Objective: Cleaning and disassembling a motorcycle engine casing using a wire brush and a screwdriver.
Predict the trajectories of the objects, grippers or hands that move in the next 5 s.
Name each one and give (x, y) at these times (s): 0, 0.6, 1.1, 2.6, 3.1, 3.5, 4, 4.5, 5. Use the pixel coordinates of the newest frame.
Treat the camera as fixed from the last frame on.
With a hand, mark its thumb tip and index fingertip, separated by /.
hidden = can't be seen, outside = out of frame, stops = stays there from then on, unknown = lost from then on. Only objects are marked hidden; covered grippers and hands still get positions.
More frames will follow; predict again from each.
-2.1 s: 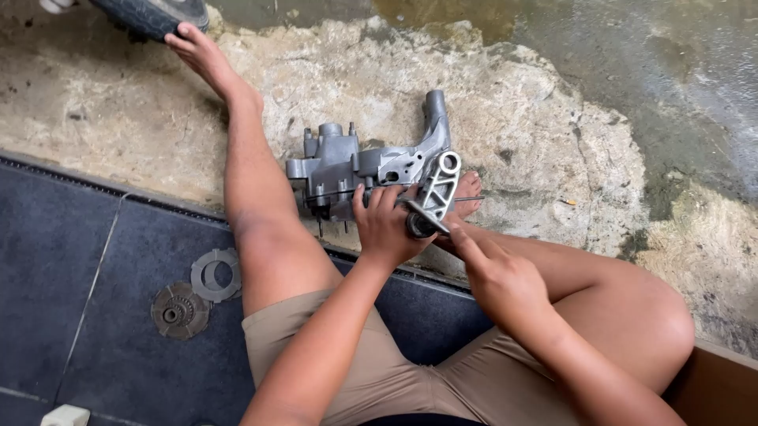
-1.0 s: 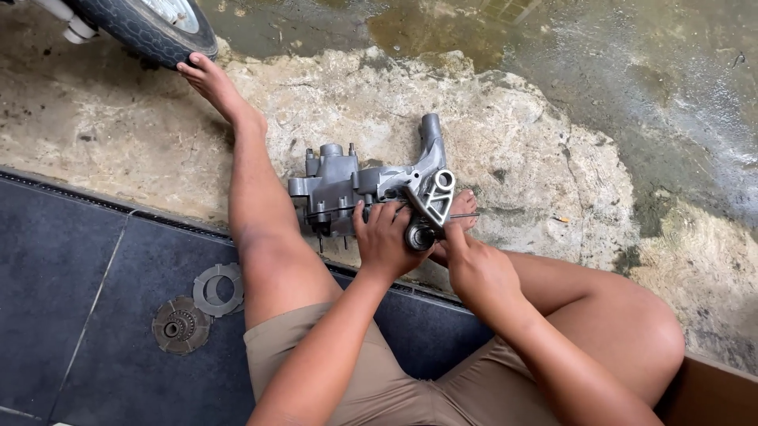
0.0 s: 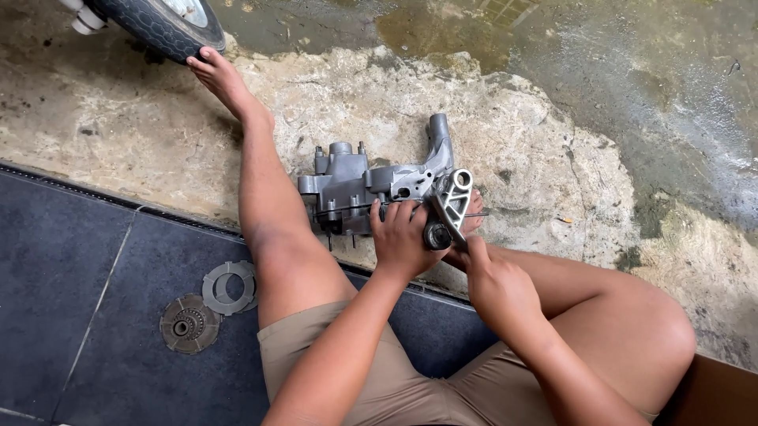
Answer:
wire brush with red handle: (461, 240) (461, 244) (453, 236) (441, 251) (449, 254) (449, 240) (461, 243) (470, 259) (467, 256)
right hand: (468, 261)/(476, 254) (471, 265)/(476, 259) (464, 255)/(466, 242) (451, 268)/(457, 268) (454, 268)/(465, 267) (458, 255)/(462, 252) (466, 258)/(476, 254) (475, 279)/(487, 275) (474, 273)/(482, 270)

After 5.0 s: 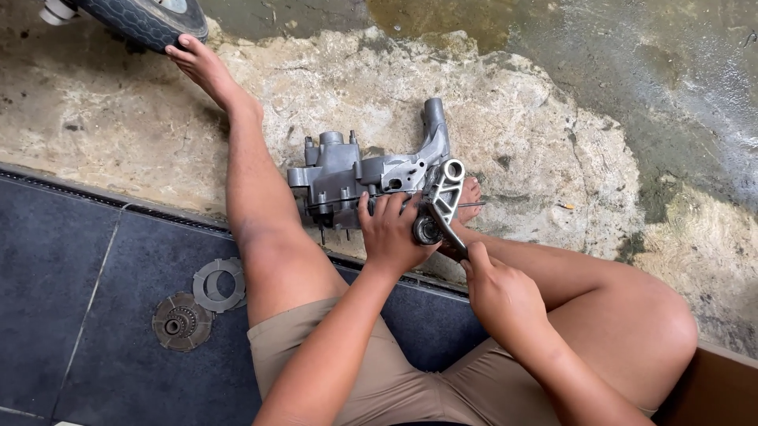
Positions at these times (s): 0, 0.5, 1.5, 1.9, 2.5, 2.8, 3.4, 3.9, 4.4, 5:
wire brush with red handle: (462, 248) (450, 232) (452, 193) (446, 243) (447, 237) (459, 179) (459, 168) (465, 179) (461, 184) (466, 176)
right hand: (469, 266)/(478, 262) (455, 247)/(462, 242) (461, 211)/(471, 193) (452, 265)/(463, 254) (456, 259)/(465, 252) (463, 200)/(475, 190) (471, 185)/(475, 169) (470, 197)/(480, 193) (463, 210)/(477, 193) (469, 245)/(470, 230)

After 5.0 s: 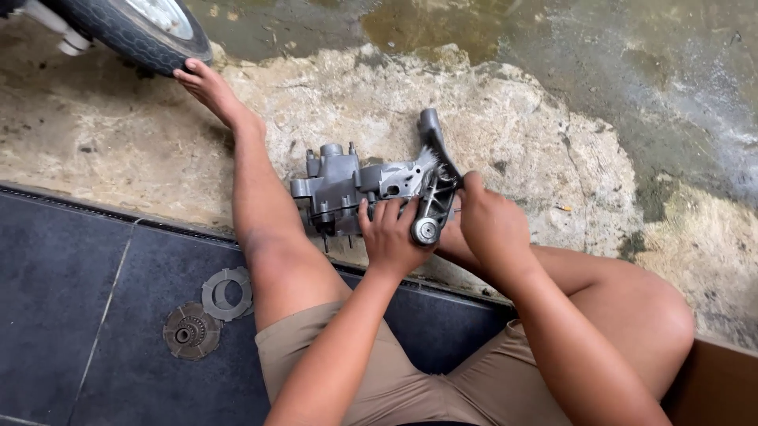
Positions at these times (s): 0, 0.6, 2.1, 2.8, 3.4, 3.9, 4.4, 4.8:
wire brush with red handle: (459, 181) (455, 173) (444, 226) (426, 212) (432, 210) (425, 224) (425, 237) (448, 263)
right hand: (465, 248)/(466, 232) (467, 189)/(473, 182) (456, 242)/(461, 227) (442, 229)/(445, 224) (444, 227)/(452, 221) (438, 239)/(445, 236) (437, 252)/(443, 247) (455, 276)/(464, 276)

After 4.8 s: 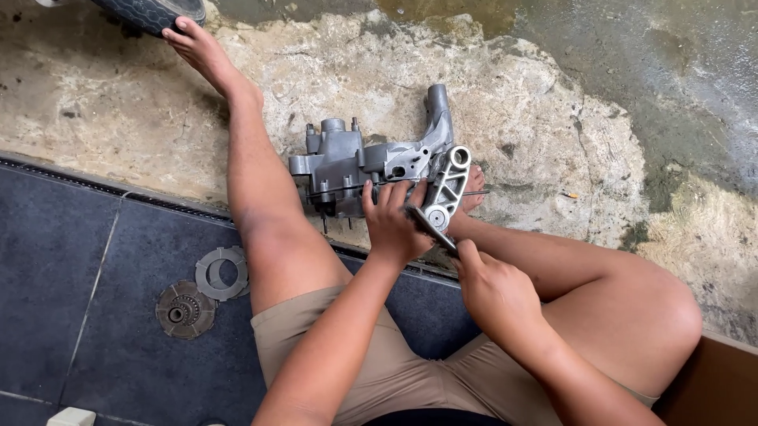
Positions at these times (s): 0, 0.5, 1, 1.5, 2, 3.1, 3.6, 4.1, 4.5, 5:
wire brush with red handle: (452, 248) (469, 240) (467, 241) (451, 214) (439, 211) (443, 197) (460, 168) (465, 182) (478, 225) (490, 196)
left hand: (427, 217)/(425, 181) (435, 218)/(424, 184) (437, 219)/(425, 185) (439, 217)/(422, 188) (424, 220)/(423, 178) (435, 219)/(423, 185) (436, 222)/(421, 184) (438, 224)/(423, 183) (440, 223)/(425, 184) (443, 219)/(427, 183)
right hand: (459, 263)/(468, 263) (470, 254)/(484, 253) (471, 254)/(483, 256) (458, 229)/(462, 211) (449, 227)/(455, 223) (453, 215)/(459, 216) (463, 185)/(476, 179) (469, 197)/(480, 182) (478, 244)/(494, 240) (486, 210)/(503, 212)

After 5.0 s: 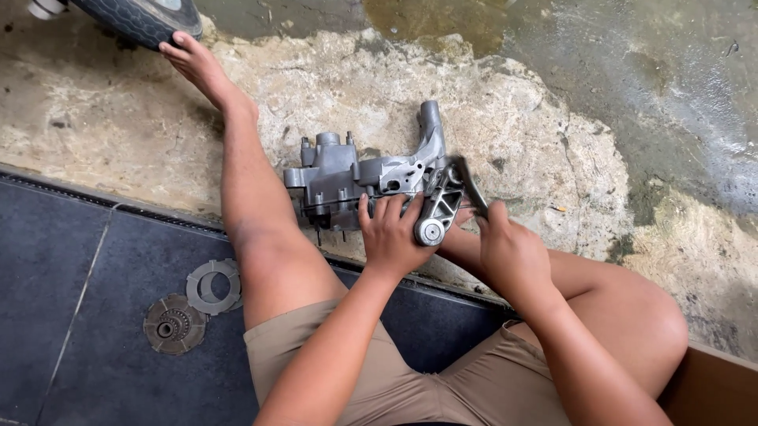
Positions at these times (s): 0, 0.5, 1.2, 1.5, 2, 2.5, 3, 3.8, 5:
silver metal suspension arm with axle shaft: (439, 205) (446, 214) (478, 237) (430, 214) (420, 215) (415, 202) (421, 202) (464, 240) (380, 214)
wire brush with red handle: (483, 209) (488, 236) (507, 245) (494, 243) (472, 227) (460, 217) (478, 233) (492, 246) (436, 248)
left hand: (438, 232)/(422, 196) (445, 240)/(431, 202) (491, 281)/(456, 212) (431, 239)/(425, 187) (426, 233)/(418, 192) (425, 229)/(428, 186) (432, 227)/(416, 189) (455, 259)/(473, 244) (375, 222)/(364, 211)
right hand: (480, 223)/(497, 225) (492, 218)/(479, 213) (532, 237)/(495, 235) (504, 230)/(487, 217) (473, 245)/(472, 212) (466, 230)/(462, 185) (483, 249)/(476, 205) (494, 235)/(483, 220) (441, 261)/(435, 235)

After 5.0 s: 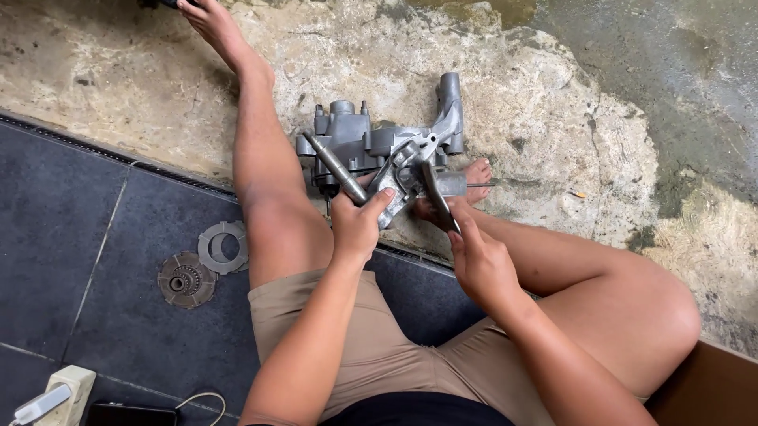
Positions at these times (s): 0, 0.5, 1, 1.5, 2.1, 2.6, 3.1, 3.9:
silver metal suspension arm with axle shaft: (393, 183) (406, 201) (407, 193) (407, 194) (416, 203) (418, 208) (410, 204) (418, 210)
wire brush with red handle: (448, 219) (445, 221) (458, 235) (458, 233) (471, 236) (464, 238) (486, 219) (468, 229)
left hand: (388, 190)/(378, 179) (411, 210)/(401, 192) (405, 209)/(395, 189) (409, 207)/(394, 183) (423, 221)/(409, 180) (419, 227)/(409, 191) (410, 222)/(395, 193) (422, 232)/(403, 205)
right hand: (451, 233)/(447, 206) (453, 237)/(447, 208) (460, 249)/(468, 242) (448, 238)/(467, 236) (455, 254)/(483, 236) (471, 239)/(480, 236) (494, 215)/(504, 224) (483, 219)/(478, 224)

